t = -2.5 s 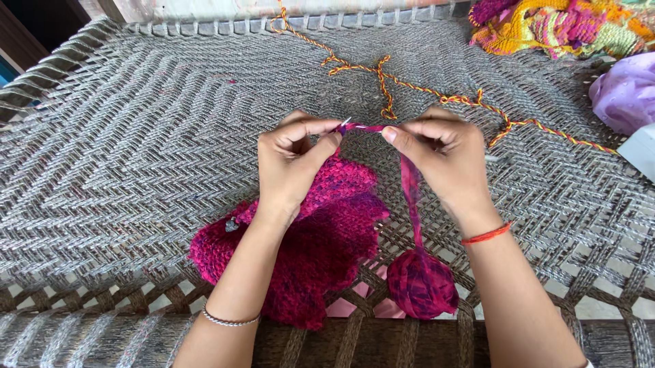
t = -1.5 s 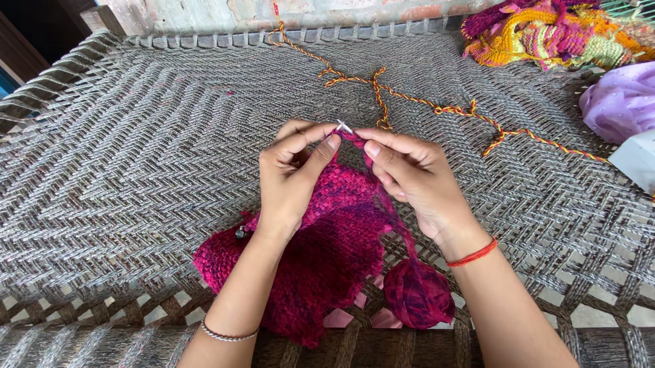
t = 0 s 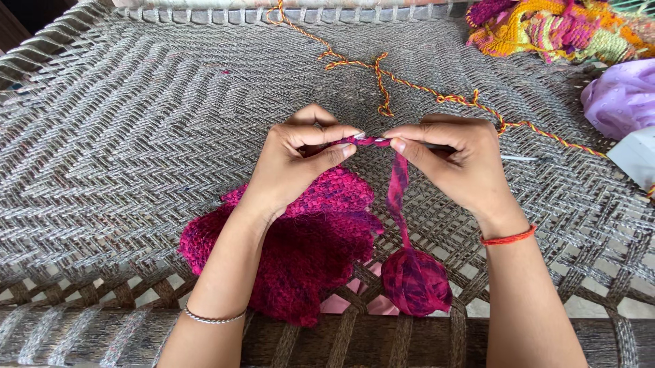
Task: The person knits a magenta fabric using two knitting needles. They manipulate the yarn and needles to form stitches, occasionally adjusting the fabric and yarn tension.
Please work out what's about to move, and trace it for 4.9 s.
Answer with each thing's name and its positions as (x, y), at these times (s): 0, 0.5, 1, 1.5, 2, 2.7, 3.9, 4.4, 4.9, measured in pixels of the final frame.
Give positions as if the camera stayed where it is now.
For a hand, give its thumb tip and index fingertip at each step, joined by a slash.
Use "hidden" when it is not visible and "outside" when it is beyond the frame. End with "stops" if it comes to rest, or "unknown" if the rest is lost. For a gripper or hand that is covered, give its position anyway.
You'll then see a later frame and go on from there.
magenta knitted fabric: (295, 243) (285, 241) (294, 245) (296, 241) (296, 242) (295, 251) (301, 250) (307, 251) (296, 251)
grey knitting needle: (357, 136) (355, 155) (369, 153) (333, 125) (330, 132) (343, 145) (356, 138) (353, 137) (364, 150)
grey knitting needle: (383, 140) (378, 154) (420, 157) (389, 126) (365, 87) (368, 137) (376, 140) (372, 140) (482, 120)
left hand: (351, 154)/(360, 131) (357, 167)/(370, 150) (363, 167)/(371, 146) (331, 143)/(331, 123) (330, 142)/(326, 132) (342, 160)/(341, 145) (352, 154)/(357, 138) (350, 158)/(353, 134) (360, 164)/(368, 142)
right hand: (396, 144)/(390, 130) (400, 155)/(390, 149) (384, 161)/(383, 152) (361, 157)/(380, 157) (368, 147)/(368, 179) (380, 134)/(371, 151) (384, 125)/(395, 141) (385, 128)/(402, 144) (384, 135)/(408, 145)

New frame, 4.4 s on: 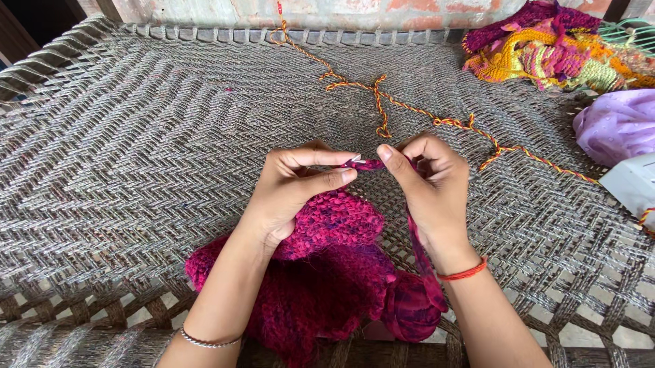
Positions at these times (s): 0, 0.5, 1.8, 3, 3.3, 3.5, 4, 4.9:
magenta knitted fabric: (305, 271) (294, 271) (308, 272) (297, 269) (300, 273) (304, 268) (313, 270) (320, 270)
grey knitting needle: (352, 160) (363, 173) (357, 162) (350, 157) (354, 181) (353, 166) (347, 156) (360, 162)
grey knitting needle: (370, 164) (476, 150) (368, 167) (418, 174) (382, 183) (420, 174) (383, 164) (388, 168)
left hand: (349, 181)/(353, 158) (359, 187)/(367, 166) (338, 172)/(347, 160) (349, 170)/(354, 156) (353, 194)/(360, 181) (357, 177)/(355, 168) (345, 170)/(348, 151) (356, 174)/(365, 158)
right hand: (383, 153)/(399, 168) (382, 160)/(405, 170) (376, 166)/(378, 171) (382, 168)/(396, 172) (386, 185)/(402, 187) (385, 170)/(400, 177) (398, 156)/(410, 172) (397, 151)/(417, 174)

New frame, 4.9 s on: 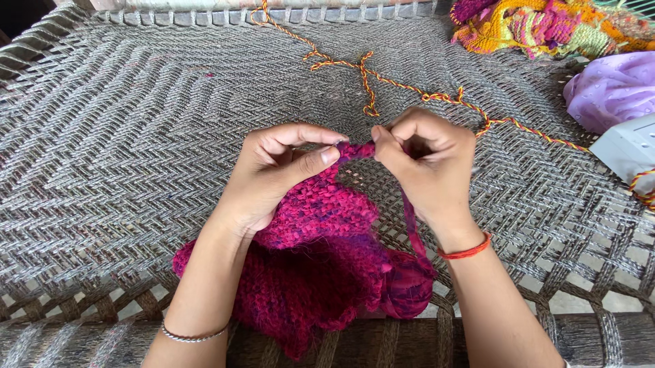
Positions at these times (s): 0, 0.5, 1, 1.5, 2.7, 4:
magenta knitted fabric: (299, 260) (295, 260) (291, 262) (288, 265) stops
grey knitting needle: (336, 145) (338, 141) (337, 142) (336, 155) (337, 162) (301, 139)
grey knitting needle: (366, 150) (373, 145) (376, 149) (408, 158) (416, 161) (295, 92)
left hand: (332, 157)/(341, 140) (339, 159)/(345, 130) (337, 157)/(343, 132) (339, 166)/(340, 152) (346, 173)/(350, 155) (303, 151)/(288, 152)
right hand: (376, 132)/(396, 154) (383, 129)/(391, 146) (376, 138)/(385, 148) (371, 133)/(393, 151) (383, 125)/(403, 150) (346, 156)/(332, 141)

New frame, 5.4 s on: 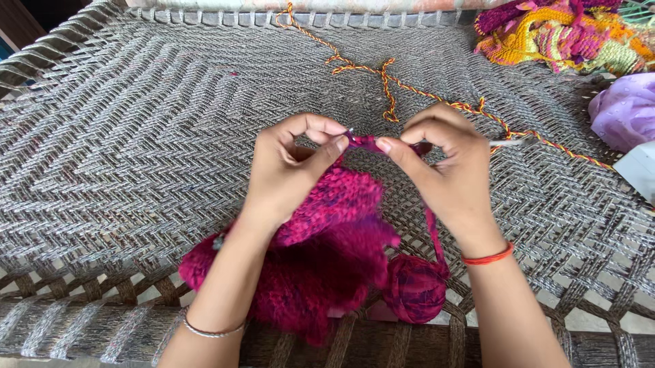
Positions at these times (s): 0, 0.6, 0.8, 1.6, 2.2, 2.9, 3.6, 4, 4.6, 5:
magenta knitted fabric: (305, 254) (315, 256) (312, 254) (298, 259) (309, 268) (309, 260) (305, 255) (312, 260) (300, 250) (316, 259)
grey knitting needle: (346, 133) (368, 141) (347, 140) (367, 168) (366, 171) (357, 149) (348, 135) (362, 160) (347, 127) (375, 136)
grey knitting needle: (420, 145) (376, 129) (377, 145) (445, 168) (417, 172) (377, 144) (357, 103) (375, 155) (367, 142) (398, 157)
left hand: (344, 145)/(345, 129) (366, 152)/(367, 134) (346, 159)/(348, 136) (368, 177)/(376, 158) (356, 188)/(359, 174) (352, 165)/(341, 157) (348, 147)/(344, 138) (352, 174)/(359, 153) (342, 138)/(339, 123) (374, 146)/(369, 135)
right hand: (382, 146)/(400, 148) (395, 137)/(404, 157) (390, 146)/(408, 157) (393, 170)/(419, 175) (385, 175)/(408, 185) (393, 142)/(405, 152) (350, 171)/(376, 186) (382, 146)/(384, 166) (372, 146)/(386, 167) (405, 129)/(404, 153)

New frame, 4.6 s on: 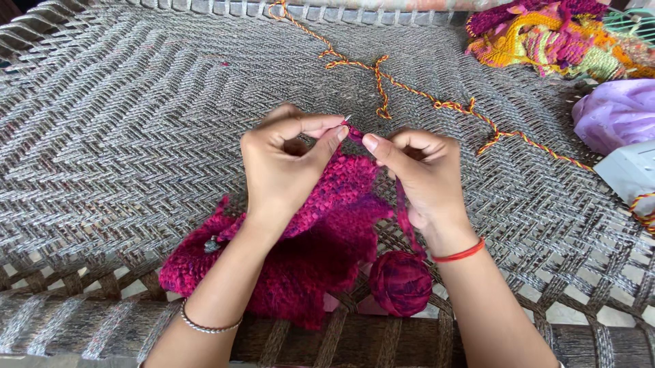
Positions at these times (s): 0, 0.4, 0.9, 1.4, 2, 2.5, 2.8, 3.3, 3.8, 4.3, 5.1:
magenta knitted fabric: (295, 245) (312, 255) (310, 248) (313, 245) (319, 253) (311, 240) (304, 241) (307, 249) (310, 255) (311, 242) (285, 248)
grey knitting needle: (344, 122) (373, 132) (339, 140) (330, 122) (349, 145) (329, 106) (323, 115) (338, 130) (378, 153) (338, 112) (357, 154)
grey knitting needle: (363, 137) (394, 154) (391, 142) (376, 132) (415, 150) (403, 147) (405, 150) (376, 145) (396, 136) (355, 121) (430, 159)
left hand: (338, 133)/(336, 117) (371, 142)/(367, 130) (349, 144)/(345, 132) (336, 132)/(331, 112) (356, 150)/(349, 144) (328, 121)/(336, 108) (328, 130)/(331, 116) (347, 146)/(346, 127) (374, 170)/(381, 145) (335, 132)/(331, 106) (352, 166)/(362, 153)
right hand: (369, 141)/(383, 163) (401, 125)/(400, 150) (400, 126)/(391, 126) (379, 143)/(385, 129) (385, 135)/(390, 118) (382, 137)/(382, 124) (381, 145)/(383, 129) (383, 156)/(386, 141) (412, 140)/(402, 129) (370, 142)/(369, 116) (400, 162)/(392, 148)

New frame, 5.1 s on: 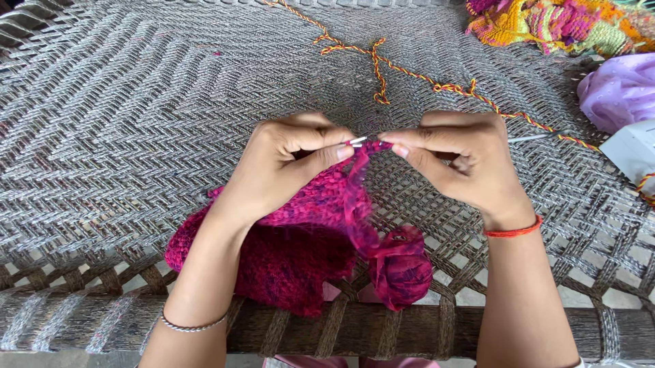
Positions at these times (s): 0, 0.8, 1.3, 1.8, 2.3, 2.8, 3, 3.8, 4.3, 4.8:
magenta knitted fabric: (281, 240) (292, 236) (282, 229) (289, 238) (290, 228) (301, 235) (301, 232) (301, 243) (295, 240) (298, 235)
grey knitting needle: (354, 141) (338, 118) (320, 119) (353, 133) (334, 110) (362, 119) (348, 114) (362, 145) (337, 121) (358, 137)
grey knitting needle: (430, 144) (362, 78) (196, 44) (376, 129) (363, 129) (387, 120) (380, 124) (346, 152) (340, 134) (370, 147)
left hand: (348, 154)/(358, 140) (331, 134)/(325, 119) (313, 123)/(299, 133) (344, 150)/(343, 135) (332, 120)/(327, 103) (358, 129)/(359, 116) (339, 134)/(340, 116) (352, 164)/(348, 150) (335, 132)/(324, 126) (337, 150)/(345, 136)
right hand: (399, 149)/(390, 134) (359, 146)/(360, 145) (352, 144)/(344, 159) (387, 119)/(383, 132) (370, 135)/(384, 146) (399, 111)/(403, 130) (395, 117)/(408, 139) (383, 137)/(394, 153) (340, 177)/(364, 168) (380, 144)/(383, 154)

